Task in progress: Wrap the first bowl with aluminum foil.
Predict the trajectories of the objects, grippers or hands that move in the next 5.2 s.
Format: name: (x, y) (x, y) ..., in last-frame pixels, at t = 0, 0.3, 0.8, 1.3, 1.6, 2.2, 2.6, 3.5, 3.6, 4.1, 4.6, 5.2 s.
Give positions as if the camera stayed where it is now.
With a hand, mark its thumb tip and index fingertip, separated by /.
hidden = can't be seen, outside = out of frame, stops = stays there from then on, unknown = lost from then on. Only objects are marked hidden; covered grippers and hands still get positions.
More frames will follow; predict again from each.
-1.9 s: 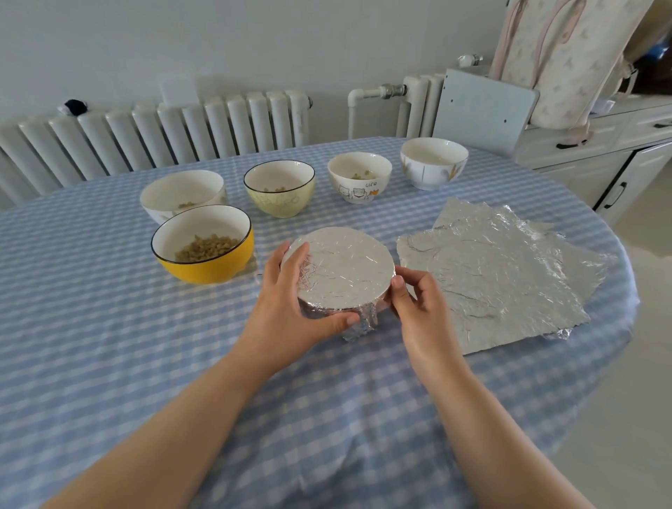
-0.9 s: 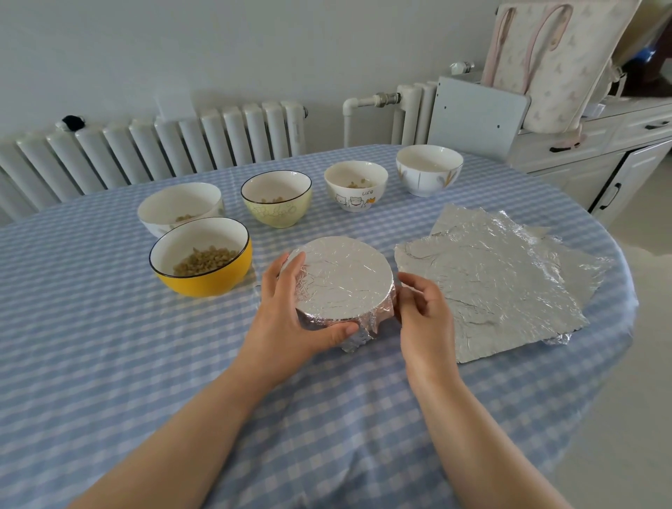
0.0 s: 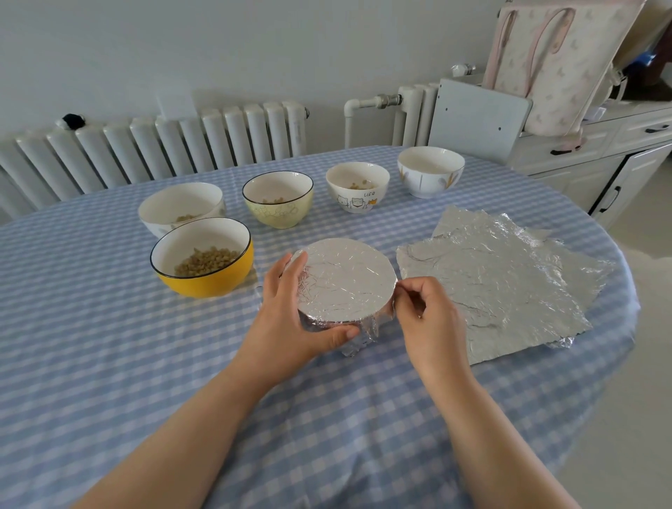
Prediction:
left hand: (359, 335)/(306, 248) (360, 334)/(308, 248) (364, 336)/(307, 249) (360, 332)/(305, 249) (359, 333)/(307, 248) (359, 332)/(305, 250) (370, 325)/(305, 252) (364, 322)/(303, 255) (363, 323)/(303, 256) (365, 321)/(301, 254) (366, 322)/(302, 254) (348, 310)/(309, 243)
right hand: (397, 291)/(394, 288) (398, 292)/(399, 281) (399, 295)/(392, 285) (401, 298)/(397, 289) (398, 320)/(396, 297) (420, 319)/(399, 283) (405, 286)/(396, 286) (394, 289)/(394, 297) (394, 289)/(394, 287) (400, 289)/(400, 278) (396, 285)/(393, 279) (355, 313)/(389, 281)

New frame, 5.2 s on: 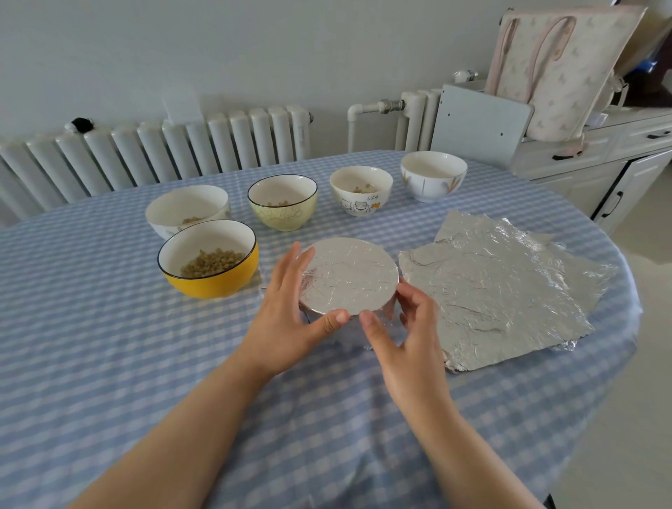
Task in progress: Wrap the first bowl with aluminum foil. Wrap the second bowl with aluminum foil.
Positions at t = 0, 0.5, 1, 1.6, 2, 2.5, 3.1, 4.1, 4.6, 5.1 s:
foil-covered bowl: (349, 287) (349, 282) (348, 281) (346, 283) (349, 285) (334, 250) (158, 230) (74, 268) (78, 270) (66, 270)
yellow bowl with black rim: (209, 259) (209, 259) (209, 259) (209, 259) (209, 259) (209, 259) (209, 259) (209, 259) (204, 261) (271, 287)
left hand: (353, 311)/(314, 245) (353, 307)/(308, 252) (353, 306)/(304, 252) (314, 269)/(284, 258) (304, 292)/(317, 296) (284, 259)/(290, 268) (86, 242)/(112, 254) (30, 284)/(44, 292) (34, 280)/(50, 300) (202, 265)/(213, 265)
right hand: (360, 314)/(393, 283) (385, 295)/(399, 280) (404, 284)/(398, 288) (392, 264)/(379, 283) (395, 266)/(377, 292) (395, 232)/(370, 257) (213, 208)/(200, 233) (248, 224)/(253, 218) (230, 254)/(236, 250) (297, 283)/(303, 274)

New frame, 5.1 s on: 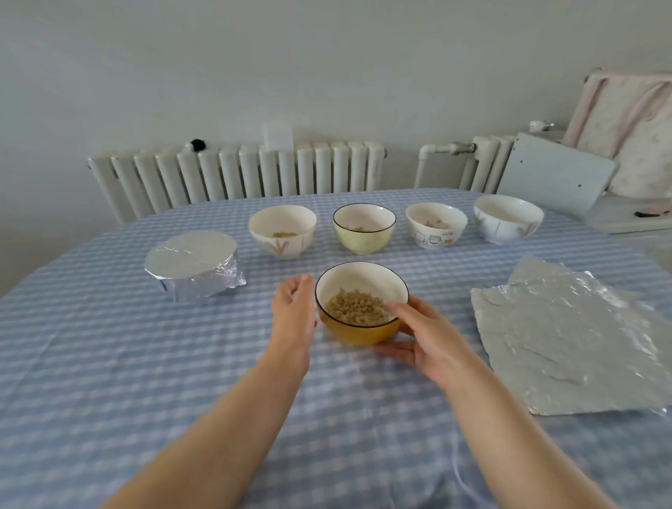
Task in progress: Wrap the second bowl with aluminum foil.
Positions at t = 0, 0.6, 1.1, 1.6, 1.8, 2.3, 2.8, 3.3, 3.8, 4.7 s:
yellow bowl with black rim: (361, 303) (409, 323) (409, 323) (411, 323) (410, 323) (410, 323) (386, 359) (386, 359) (386, 359) hidden
aluminum foil sheet: (567, 344) (567, 344) (560, 340) (575, 331) (570, 341) (543, 342) (531, 296) (420, 306) (408, 324) (400, 324)
left hand: (305, 275)/(311, 277) (375, 288)/(387, 287) (370, 285)/(385, 289) (367, 281)/(386, 290) (367, 282)/(387, 291) (367, 282)/(388, 290) (340, 264)/(356, 264) (302, 258)/(335, 267) (396, 243)/(416, 224) (400, 308)/(398, 276)
right hand: (383, 304)/(384, 296) (466, 351)/(512, 320) (499, 345)/(495, 351) (539, 324)/(530, 324) (499, 328)/(528, 312) (459, 343)/(477, 326) (507, 305)/(511, 307) (390, 345)/(388, 327) (427, 297)/(430, 273) (402, 314)/(407, 275)

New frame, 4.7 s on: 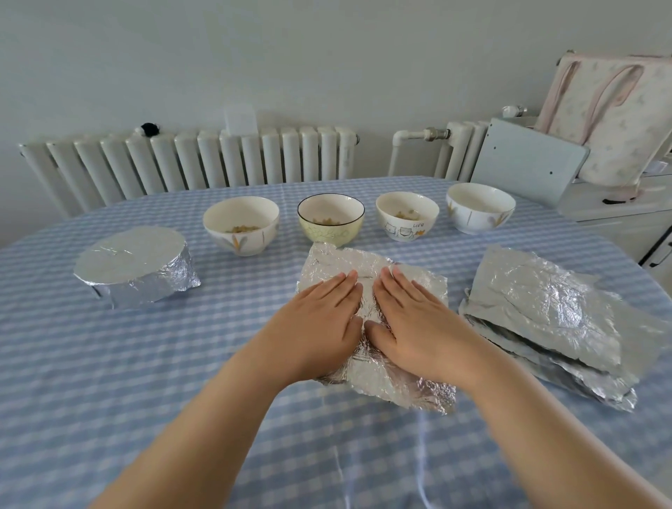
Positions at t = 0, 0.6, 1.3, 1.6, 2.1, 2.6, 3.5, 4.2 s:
aluminum foil sheet: (370, 323) (374, 326) (388, 329) (372, 328) (375, 333) (372, 331) (367, 323) (369, 318)
left hand: (361, 314)/(363, 275) (378, 302)/(383, 268) (387, 312)/(396, 278) (383, 319)/(391, 292) (396, 328)/(391, 280) (391, 335)/(388, 279) (360, 374)/(350, 282) (361, 372)/(338, 279)
right hand: (366, 318)/(373, 273) (372, 317)/(382, 266) (401, 337)/(424, 251) (358, 346)/(377, 263) (350, 372)/(379, 263) (346, 366)/(371, 266) (370, 366)/(390, 265) (361, 373)/(422, 271)

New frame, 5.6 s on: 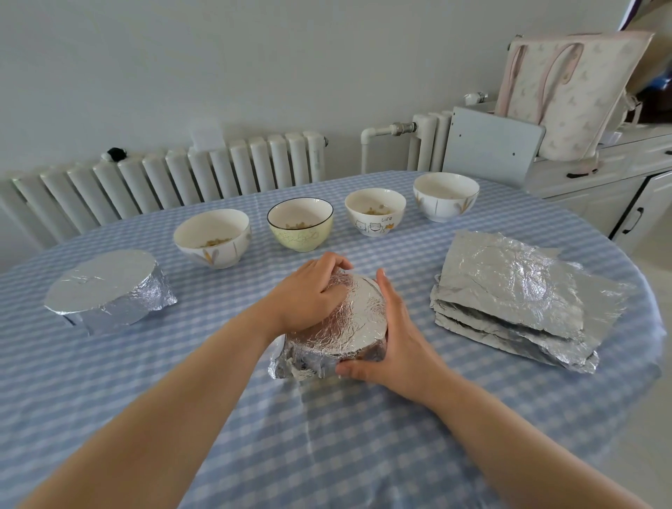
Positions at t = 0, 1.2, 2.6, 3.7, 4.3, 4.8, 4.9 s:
aluminum foil sheet: (339, 318) (350, 319) (353, 317) (356, 315) (352, 312) (348, 308) (348, 308)
left hand: (347, 286)/(353, 269) (343, 311)/(344, 279) (342, 312)/(345, 278) (345, 314)/(348, 283) (343, 310)/(340, 283) (338, 306)/(334, 286) (338, 305)/(334, 285)
right hand: (335, 370)/(381, 267) (364, 313)/(376, 304) (386, 298)/(375, 290) (378, 315)/(374, 301) (383, 299)/(381, 288) (379, 296)/(371, 294) (379, 297)/(371, 294)

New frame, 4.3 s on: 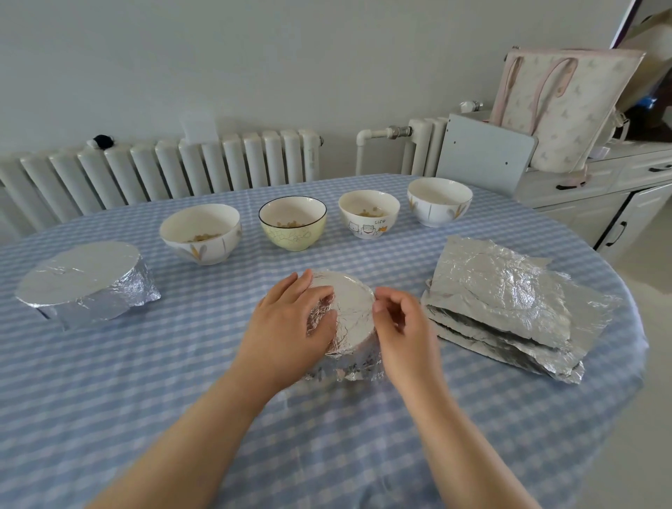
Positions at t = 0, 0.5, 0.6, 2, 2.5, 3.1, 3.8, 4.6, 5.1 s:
aluminum foil sheet: (342, 315) (338, 311) (339, 310) (339, 311) (340, 311) (337, 308) (331, 309) (326, 314) (325, 315)
left hand: (333, 312)/(331, 285) (329, 308)/(325, 287) (328, 307)/(325, 286) (330, 309)/(318, 274) (332, 310)/(317, 268) (333, 308)/(320, 271) (344, 310)/(302, 253) (325, 355)/(298, 278) (333, 368)/(316, 295)
right hand: (374, 302)/(373, 291) (371, 299)/(362, 297) (370, 300)/(362, 296) (373, 305)/(363, 296) (370, 306)/(361, 300) (381, 318)/(369, 307) (368, 295)/(366, 322) (371, 290)/(377, 325) (372, 307)/(362, 310)

